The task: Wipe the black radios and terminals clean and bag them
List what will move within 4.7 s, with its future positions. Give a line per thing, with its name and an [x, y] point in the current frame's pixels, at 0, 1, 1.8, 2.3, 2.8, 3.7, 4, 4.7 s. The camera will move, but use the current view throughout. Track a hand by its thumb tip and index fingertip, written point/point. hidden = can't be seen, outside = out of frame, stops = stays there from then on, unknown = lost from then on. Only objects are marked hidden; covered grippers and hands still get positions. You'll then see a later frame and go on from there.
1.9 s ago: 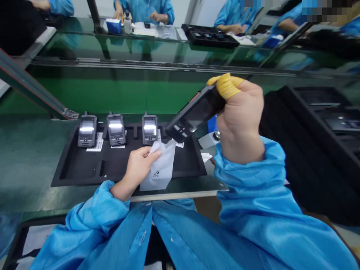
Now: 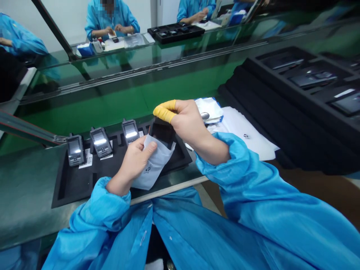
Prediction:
black handheld radio: [161, 136] [171, 135] hidden hidden hidden hidden hidden hidden
black handheld radio: [130, 133] [130, 133] [130, 133] [130, 133] [130, 133] [131, 130] [131, 129] [146, 105]
translucent white bag: [152, 164] [160, 156] [166, 136] [170, 121] [160, 137] [161, 144] stops
translucent white bag: hidden hidden hidden hidden [243, 133] [137, 161] [131, 162] [122, 150]
left hand: [160, 142]/[159, 146] [167, 138]/[164, 135] unknown
right hand: [150, 107]/[154, 114] [164, 114]/[164, 117] [261, 84]/[248, 86] [242, 128]/[243, 126] [254, 123]/[253, 123] [124, 116]/[128, 116] [123, 116]/[126, 118] [152, 56]/[157, 70]

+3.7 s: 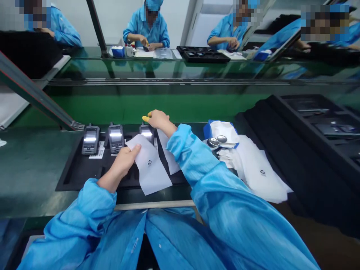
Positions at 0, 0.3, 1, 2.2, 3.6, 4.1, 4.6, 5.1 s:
black handheld radio: [147, 133] [148, 132] [187, 118] [174, 130] hidden hidden hidden hidden
translucent white bag: [149, 165] [144, 165] [138, 151] [162, 150] [150, 149] [146, 152] stops
translucent white bag: hidden hidden hidden hidden [259, 165] [189, 136] [118, 183] [105, 171]
left hand: [145, 144]/[142, 151] [140, 141]/[138, 146] [132, 132]/[126, 134] [160, 136]/[160, 132] [147, 122]/[143, 126] [191, 143]/[183, 139] [114, 154]/[115, 154] [102, 155]/[104, 156]
right hand: [144, 118]/[147, 119] [144, 118]/[146, 120] [204, 76]/[202, 88] [170, 91]/[170, 102] [268, 157]/[267, 156] [185, 140]/[191, 139] [127, 122]/[127, 121] [108, 121]/[112, 123]

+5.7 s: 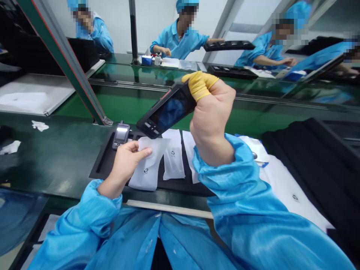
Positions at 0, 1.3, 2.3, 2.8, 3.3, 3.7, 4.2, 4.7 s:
black handheld radio: [168, 111] [177, 123] hidden hidden hidden hidden hidden hidden
black handheld radio: [121, 136] [121, 136] [121, 136] [121, 136] [121, 136] [121, 136] [122, 134] [113, 103]
translucent white bag: [148, 164] [156, 161] [136, 141] [141, 150] [146, 161] stops
translucent white bag: hidden hidden hidden [279, 184] [287, 167] [149, 140] [105, 165] [111, 161]
left hand: [155, 150]/[148, 149] [157, 144]/[154, 146] [144, 117]/[144, 124] unknown
right hand: [191, 71]/[181, 78] [187, 95]/[183, 99] [288, 126]/[279, 114] [291, 179]/[295, 181] [293, 154]/[292, 155] [155, 143]/[152, 138] [119, 120]/[123, 122] [119, 73]/[119, 80]

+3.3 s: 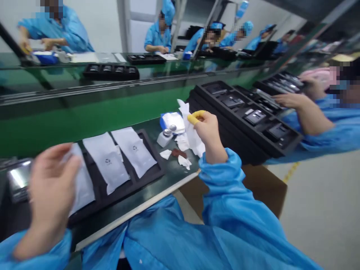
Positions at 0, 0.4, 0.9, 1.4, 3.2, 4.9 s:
black handheld radio: [20, 180] [20, 180] [31, 174] outside hidden hidden
translucent white bag: [191, 129] [47, 173] outside outside outside [29, 199]
left hand: [94, 154]/[89, 148] [22, 177]/[48, 166] outside outside outside unknown
right hand: [186, 120]/[187, 121] [49, 176]/[44, 171] [12, 160]/[27, 158] outside outside outside

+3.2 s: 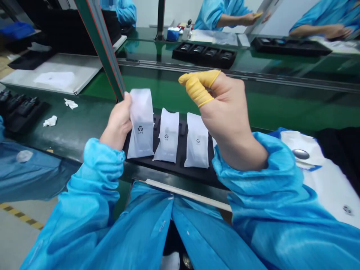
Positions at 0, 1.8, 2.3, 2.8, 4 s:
translucent white bag: [141, 124] [141, 131] [141, 131] [141, 131] hidden
black foam tray of bagged radios: hidden [75, 240] [36, 251] [92, 165] [163, 156]
left hand: [128, 87]/[138, 99] outside unknown
right hand: [185, 83]/[178, 84] [105, 193]/[109, 194] [90, 211]/[109, 207] [163, 88]/[158, 100] [231, 204]/[223, 189]

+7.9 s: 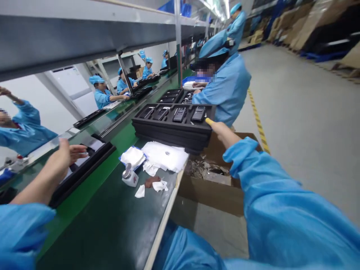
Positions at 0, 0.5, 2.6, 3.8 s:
black foam tray: [157, 121] [177, 117] outside outside
black handheld radio: hidden [192, 120] [114, 239] [102, 243]
black handheld radio: hidden [179, 115] outside outside
left hand: [63, 138]/[85, 149] [157, 125]/[160, 133] outside outside

